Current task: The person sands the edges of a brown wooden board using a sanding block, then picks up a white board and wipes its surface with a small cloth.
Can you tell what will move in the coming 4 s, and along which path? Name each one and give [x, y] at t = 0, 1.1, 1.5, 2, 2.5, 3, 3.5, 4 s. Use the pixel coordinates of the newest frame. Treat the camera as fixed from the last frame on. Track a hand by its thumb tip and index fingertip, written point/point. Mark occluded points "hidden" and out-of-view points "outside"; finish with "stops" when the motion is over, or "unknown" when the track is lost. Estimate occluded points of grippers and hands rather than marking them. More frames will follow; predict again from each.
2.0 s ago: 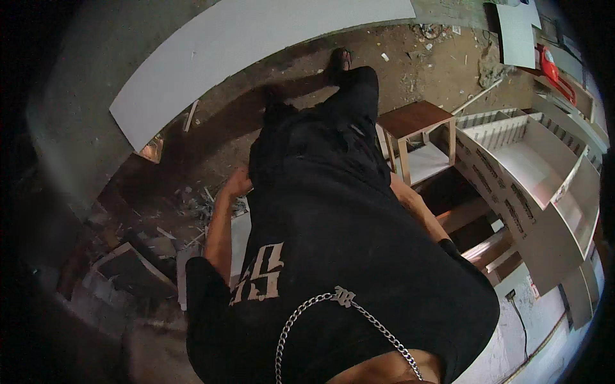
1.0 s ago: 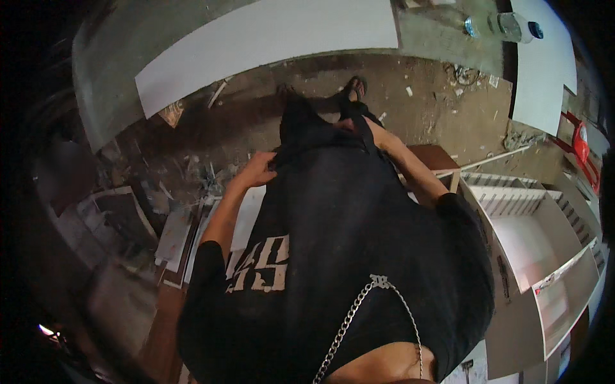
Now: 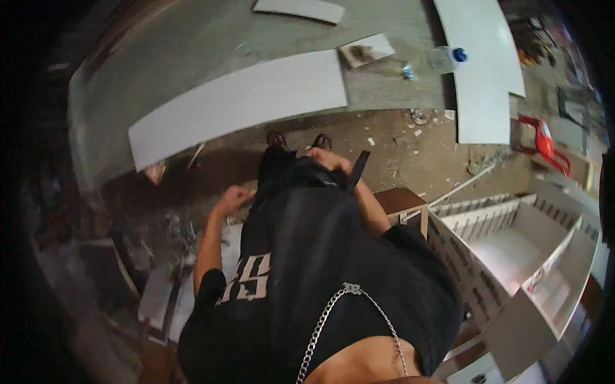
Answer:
clear plastic bottle with blue cap: [446, 59] [446, 59] [462, 66] [435, 41] outside hidden hidden hidden
small crumpled cloth: [361, 52] [458, 87] [477, 60] [453, 52] [337, 86] [355, 98] [358, 102] [361, 101]
left hand: [254, 193]/[241, 201] [432, 83]/[427, 43] [454, 90]/[439, 58] [422, 64]/[403, 33] [386, 6]/outside [348, 44]/[342, 31] [349, 45]/[345, 37] [349, 47]/[345, 43]
right hand: [304, 169]/[305, 170] [460, 90]/[465, 83] [482, 67]/[483, 57] [460, 53]/[460, 48] [341, 105]/[336, 84] [353, 100]/[359, 94] [355, 99]/[358, 90] [352, 92]/[359, 87]

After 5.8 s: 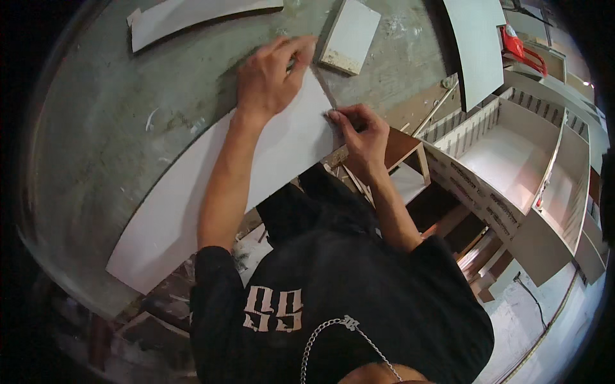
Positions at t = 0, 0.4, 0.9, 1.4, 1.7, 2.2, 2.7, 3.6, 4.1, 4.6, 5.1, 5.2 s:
small crumpled cloth: [332, 116] [323, 92] [324, 87] [329, 101] [324, 96] [325, 92] [321, 60] [332, 99] [332, 97] [320, 63] [320, 76] [323, 65]
white sanding block: [350, 36] [350, 36] [350, 36] [350, 36] [350, 36] [350, 36] [350, 36] [350, 36] [350, 36] [348, 26] [341, 55] [341, 55]
left hand: [312, 50]/[310, 42] [306, 43]/[298, 47] [307, 38]/[301, 49] [304, 37]/[294, 51] [300, 38]/[291, 52] [299, 34]/[294, 52] [307, 34]/[299, 51] [303, 33]/[293, 54] [303, 34]/[293, 54] [312, 40]/[302, 54] [307, 36]/[298, 50] [312, 38]/[302, 53]
right hand: [334, 112]/[338, 111] [325, 90]/[334, 96] [328, 86]/[336, 91] [331, 99]/[338, 103] [323, 92]/[331, 98] [323, 85]/[329, 88] [331, 65]/[333, 64] [336, 113]/[335, 100] [333, 103]/[336, 98] [315, 64]/[322, 66] [319, 74]/[325, 74] [317, 70]/[323, 70]

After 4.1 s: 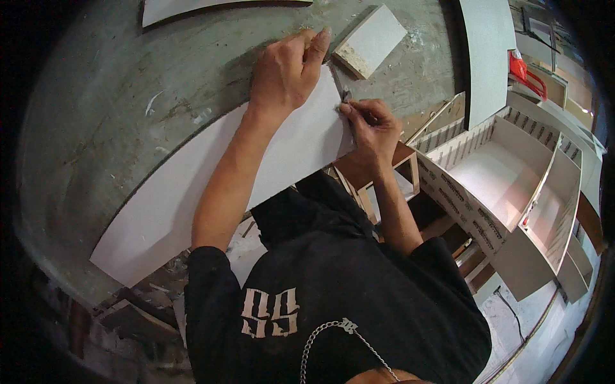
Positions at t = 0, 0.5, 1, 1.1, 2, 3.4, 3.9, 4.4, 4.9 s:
small crumpled cloth: [344, 101] [336, 65] [334, 78] [340, 67] [339, 70] [327, 156] [335, 146] [331, 144] [306, 158]
white sanding block: [370, 41] [376, 33] [367, 62] stops
left hand: [330, 34]/[312, 51] [337, 40]/[322, 53] [333, 36]/[318, 49] [339, 39]/[321, 52] [337, 36]/[322, 50] [328, 26]/[323, 42] [328, 23]/[321, 39] [331, 26]/[321, 38] [332, 24]/[316, 37]
right hand: [343, 107]/[348, 102] [332, 65]/[338, 68] [334, 76]/[339, 77] [333, 71]/[339, 72] [336, 76]/[342, 76] [333, 156]/[335, 160] [338, 145]/[335, 154] [339, 144]/[334, 154] [311, 157]/[307, 173]

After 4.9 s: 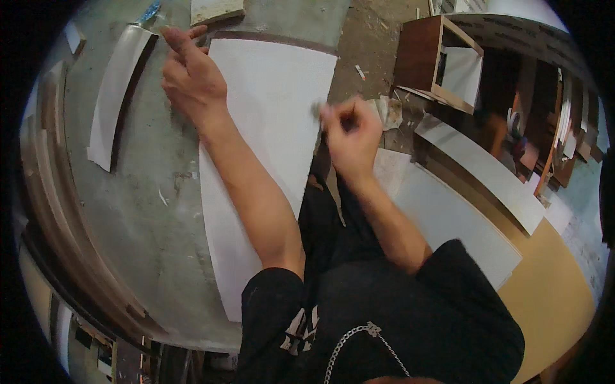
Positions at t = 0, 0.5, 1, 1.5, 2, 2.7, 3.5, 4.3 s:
small crumpled cloth: [318, 111] [311, 173] [308, 136] [318, 129] [326, 86] [309, 189] [310, 196] [334, 107]
left hand: [167, 27]/[203, 32] [216, 15]/[192, 26] [222, 97]/[186, 82] [236, 99]/[190, 84] [228, 93]/[183, 72] [227, 97]/[185, 78] [232, 94]/[190, 76] [231, 93]/[187, 77]
right hand: [321, 107]/[334, 122] [316, 169]/[324, 179] [309, 135]/[318, 142] [319, 124]/[327, 135] [329, 93]/[337, 100] [311, 184]/[320, 193] [312, 192]/[320, 199] [338, 100]/[337, 97]

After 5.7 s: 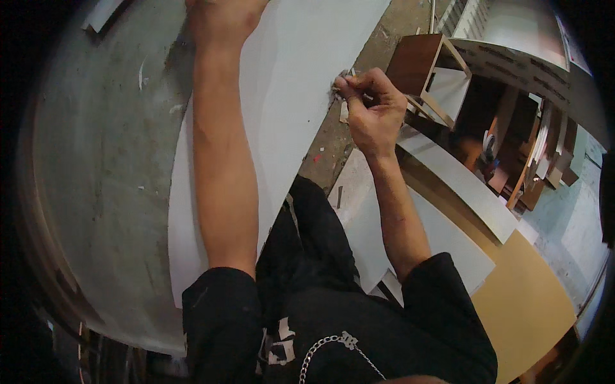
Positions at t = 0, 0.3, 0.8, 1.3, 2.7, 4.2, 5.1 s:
small crumpled cloth: [340, 85] [331, 101] [326, 109] [320, 120] [328, 104] [372, 26] [322, 117]
right hand: [338, 92]/[347, 98] [330, 98]/[340, 105] [323, 106]/[333, 113] [323, 117]/[329, 122] [331, 101]/[340, 116] [369, 27]/[371, 30] [329, 107]/[335, 117]

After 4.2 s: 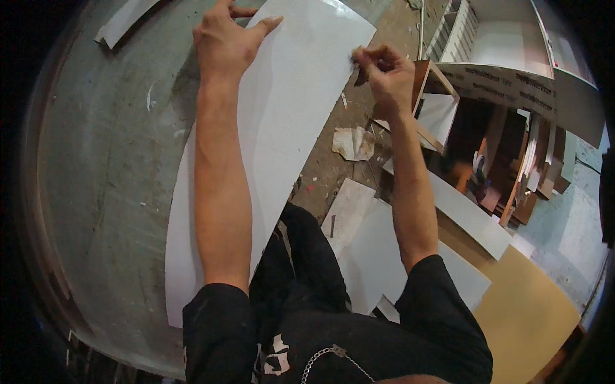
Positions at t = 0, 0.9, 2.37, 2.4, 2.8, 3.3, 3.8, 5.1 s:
small crumpled cloth: [357, 57] [312, 144] [269, 231] [268, 234] [328, 104] [264, 228] [249, 279] [257, 272]
left hand: [277, 23]/outside [277, 23]/outside [274, 13]/outside [274, 12]/outside [213, 136]/[188, 106] [183, 161]/[157, 144] [187, 155]/[161, 134] [193, 169]/[168, 144]
right hand: [355, 58]/[356, 60] [318, 134]/[323, 143] [282, 212]/[282, 218] [274, 228]/[274, 234] [334, 94]/[338, 103] [267, 223]/[269, 226] [249, 276]/[254, 277] [258, 266]/[264, 264]

